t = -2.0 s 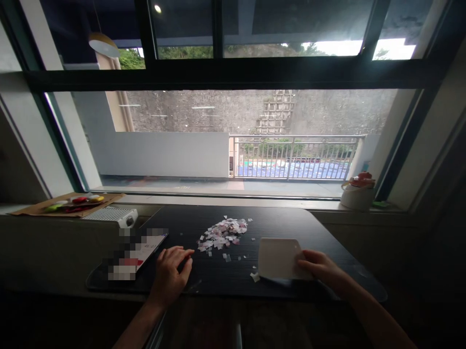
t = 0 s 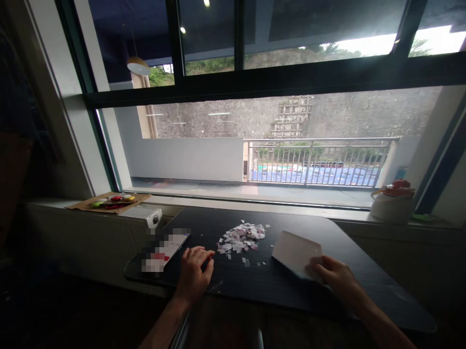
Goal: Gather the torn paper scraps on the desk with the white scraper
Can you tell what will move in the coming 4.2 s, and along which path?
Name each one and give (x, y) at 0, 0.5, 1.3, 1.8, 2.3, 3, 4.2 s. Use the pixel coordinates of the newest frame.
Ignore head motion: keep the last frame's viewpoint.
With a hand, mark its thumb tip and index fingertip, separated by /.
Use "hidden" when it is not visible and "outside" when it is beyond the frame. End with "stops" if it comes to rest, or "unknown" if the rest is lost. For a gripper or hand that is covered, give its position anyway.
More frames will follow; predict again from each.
white scraper: (296, 254) (274, 254) (278, 267) (266, 271) (266, 259) (248, 249) (254, 247)
right hand: (306, 263)/(305, 262) (285, 262)/(283, 260) (290, 277)/(289, 277) (280, 279)/(278, 279) (278, 269)/(276, 267) (261, 252)/(261, 254) (264, 253)/(266, 256)

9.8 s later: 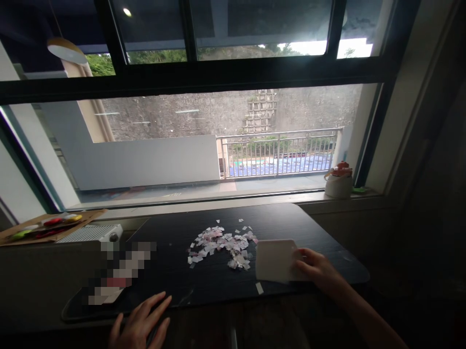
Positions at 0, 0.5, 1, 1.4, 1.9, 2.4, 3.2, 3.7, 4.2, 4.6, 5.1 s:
white scraper: (277, 261) (278, 268) (263, 252) (277, 248) (273, 248) (270, 246) (281, 267) (282, 263) (274, 260) (258, 262) (259, 255)
right hand: (294, 258)/(291, 253) (296, 266)/(292, 262) (280, 253)/(278, 249) (289, 252)/(287, 247) (291, 252)/(288, 246) (289, 250)/(285, 244) (300, 263)/(297, 259) (298, 263)/(295, 258) (290, 262)/(288, 258) (274, 264)/(272, 261) (272, 260)/(272, 255)

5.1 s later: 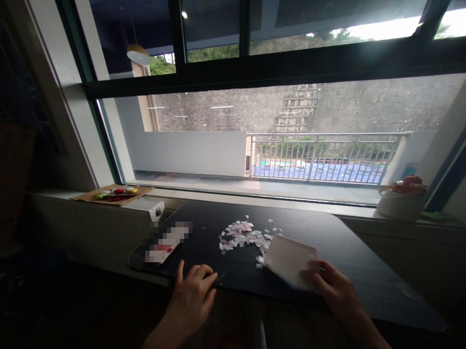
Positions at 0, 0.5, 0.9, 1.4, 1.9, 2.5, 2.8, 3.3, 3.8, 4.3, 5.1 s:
white scraper: (291, 261) (280, 261) (286, 262) (284, 274) (286, 271) (276, 276) (273, 276) (270, 275) (264, 268) (273, 261) (292, 257)
left hand: (208, 291)/(220, 280) (208, 291)/(221, 280) (209, 292)/(221, 280) (210, 292)/(222, 280) (210, 292)/(222, 279) (210, 292)/(222, 280) (210, 292)/(222, 279) (210, 291)/(222, 279) (211, 291)/(222, 279) (211, 292)/(222, 280) (216, 295)/(226, 291)
right hand: (306, 269)/(305, 264) (297, 269)/(296, 266) (304, 274)/(304, 270) (299, 288)/(300, 283) (301, 286)/(300, 281) (295, 283)/(292, 277) (294, 279)/(290, 276) (287, 278)/(285, 272) (279, 269)/(277, 267) (292, 267)/(290, 262) (307, 267)/(303, 261)

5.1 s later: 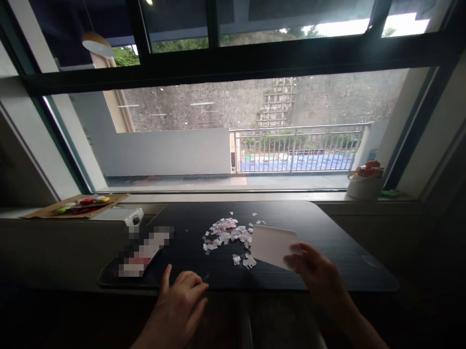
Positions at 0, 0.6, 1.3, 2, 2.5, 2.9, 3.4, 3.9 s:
white scraper: (275, 247) (289, 250) (298, 253) (279, 250) (297, 260) (302, 256) (296, 266) (290, 259)
left hand: (202, 298)/(212, 293) (241, 278)/(250, 272) (208, 271)/(215, 263) (196, 285)/(200, 280) (193, 289)/(198, 283) (192, 292)/(198, 283) stops
right hand: (287, 255)/(285, 249) (302, 257)/(300, 251) (315, 260)/(311, 253) (299, 258)/(295, 251) (320, 264)/(314, 256) (323, 258)/(318, 254) (317, 269)/(312, 264) (310, 260)/(306, 255)

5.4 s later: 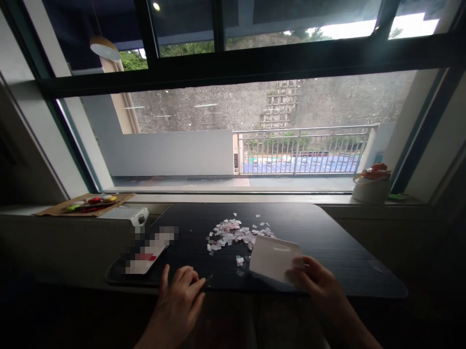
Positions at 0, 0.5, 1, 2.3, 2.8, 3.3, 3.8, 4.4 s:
white scraper: (276, 260) (291, 265) (265, 276) (271, 260) (272, 251) (280, 244) stops
left hand: (198, 292)/(208, 283) (198, 294)/(210, 284) (199, 295)/(210, 287) (199, 295)/(210, 286) (205, 284)/(212, 285) (240, 253)/(244, 253) (239, 250)/(242, 248) (238, 246)/(239, 241)
right hand: (294, 265)/(293, 262) (305, 276)/(306, 270) (278, 292)/(281, 282) (284, 270)/(284, 263) (286, 259)/(285, 255) (294, 254)/(293, 249) stops

